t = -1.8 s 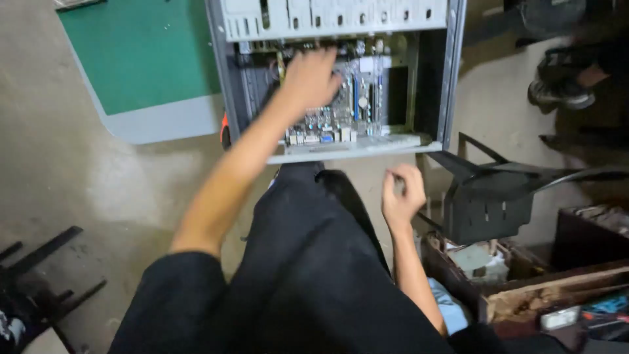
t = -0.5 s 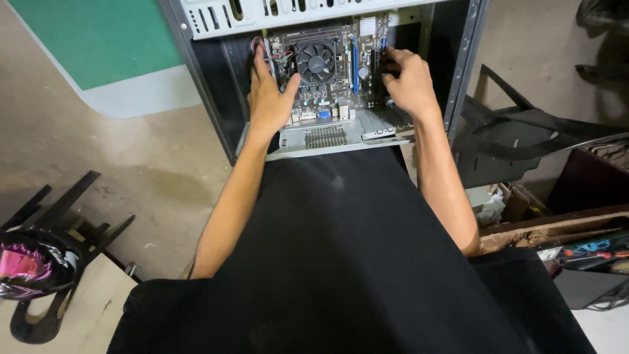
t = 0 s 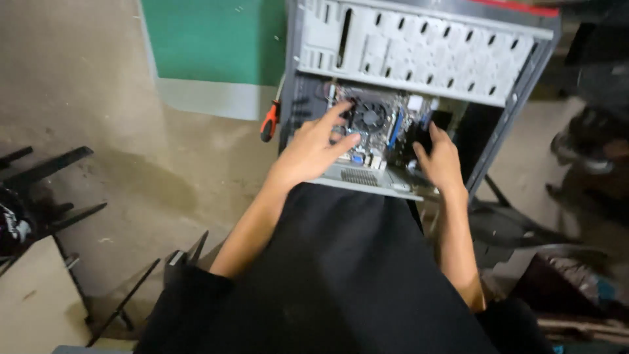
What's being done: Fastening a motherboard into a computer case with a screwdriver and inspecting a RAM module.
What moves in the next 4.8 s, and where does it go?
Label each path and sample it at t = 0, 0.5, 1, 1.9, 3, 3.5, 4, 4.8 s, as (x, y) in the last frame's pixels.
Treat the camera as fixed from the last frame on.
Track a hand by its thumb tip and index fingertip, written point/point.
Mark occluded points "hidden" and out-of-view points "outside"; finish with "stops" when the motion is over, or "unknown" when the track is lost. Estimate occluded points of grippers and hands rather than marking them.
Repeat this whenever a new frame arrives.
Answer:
left hand: (357, 139)/(349, 105) outside (271, 4)/outside (267, 43)/(271, 40) (268, 59)/(268, 54) unknown
right hand: (417, 143)/(432, 123) (418, 135)/(422, 117) (423, 147)/(424, 130) (429, 168)/(425, 158) (466, 181)/(460, 176) (476, 189)/(470, 185) (448, 172)/(434, 163) (270, 132)/(258, 130)

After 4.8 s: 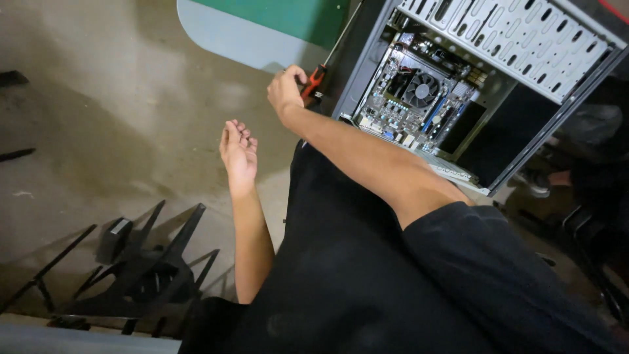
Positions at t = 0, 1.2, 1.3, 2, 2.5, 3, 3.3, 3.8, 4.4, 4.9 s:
orange and black screwdriver: (321, 69) (608, 224) (618, 225) outside (622, 200) (605, 189) (576, 156) (563, 139) (582, 176) (545, 171)
small metal screw: hidden (477, 169) (505, 168) (530, 193) (530, 202) (480, 190) (448, 168) (482, 137) (527, 107) (500, 109)
left hand: (228, 121)/(238, 122) (469, 165)/(479, 160) (487, 174)/(498, 171) (520, 194)/(535, 186) (517, 205)/(534, 197) (478, 197)/(483, 178) (443, 175)/(453, 159) (477, 147)/(489, 123) (413, 133)/(410, 107) (443, 103)/(449, 89)
right hand: (305, 95)/(290, 91) outside outside outside outside outside outside (605, 182)/(618, 147) (609, 211)/(616, 196) (558, 198)/(571, 195)

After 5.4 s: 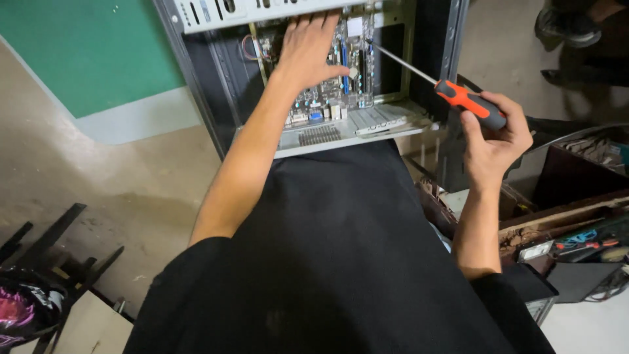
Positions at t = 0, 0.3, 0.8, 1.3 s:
orange and black screwdriver: (440, 87) (444, 69) (431, 53) (424, 48)
small metal screw: (370, 41) (378, 24) (368, 15) (364, 15)
right hand: (468, 110)/(485, 96) (467, 93)/(485, 79) (455, 75)/(471, 60) (446, 69)/(461, 55)

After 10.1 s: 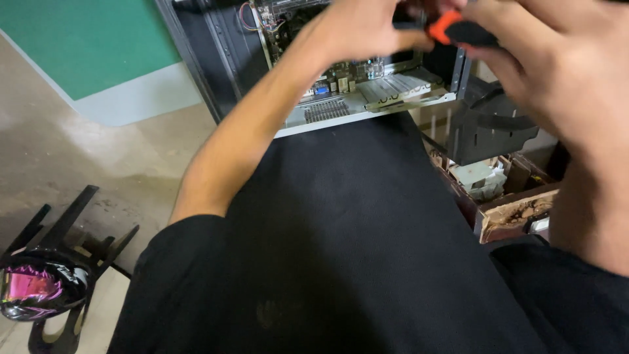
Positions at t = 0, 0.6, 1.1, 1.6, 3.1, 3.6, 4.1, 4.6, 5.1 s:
orange and black screwdriver: (447, 28) (449, 74) (449, 74) (484, 70) (448, 67) stops
left hand: (436, 46)/(450, 5) (369, 45)/(383, 50) (356, 40)/(370, 38) (371, 50)/(379, 43) (356, 70)/(358, 54) (357, 76)/(358, 62) (354, 76)/(355, 64) stops
right hand: (462, 31)/outside (469, 85)/(480, 58) (472, 84)/(489, 58) (560, 84)/(550, 73) (468, 78)/(485, 54) (468, 79)/(485, 52) (472, 77)/(489, 50) (481, 77)/(497, 49) (484, 76)/(501, 48)

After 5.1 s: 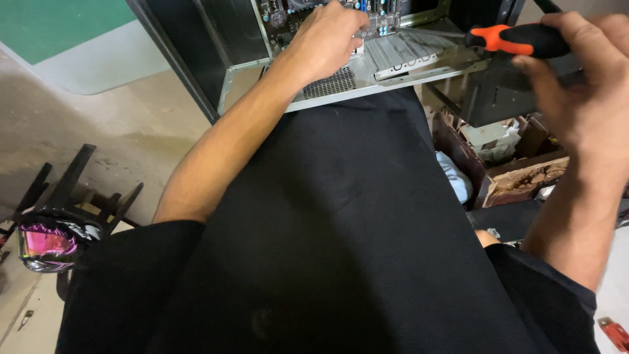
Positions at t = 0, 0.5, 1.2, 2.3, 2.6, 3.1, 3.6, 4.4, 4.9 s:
orange and black screwdriver: (478, 38) (419, 77) (432, 73) (426, 78) (428, 74) (426, 76) (429, 69) (431, 64) (509, 73)
left hand: (362, 43)/(364, 30) (357, 46)/(360, 32) (405, 89)/(457, 24) (408, 73)/(471, 24) (412, 71)/(455, 56) (415, 72)/(445, 66) (431, 76)/(447, 57) (426, 54)/(457, 33) outside
right hand: (520, 55)/(548, 20) (407, 97)/(469, 119) (425, 95)/(480, 114) (412, 113)/(442, 55) (416, 89)/(470, 97) (405, 102)/(455, 60) (441, 107)/(448, 50) (428, 78)/(474, 59) (614, 93)/(623, 81)

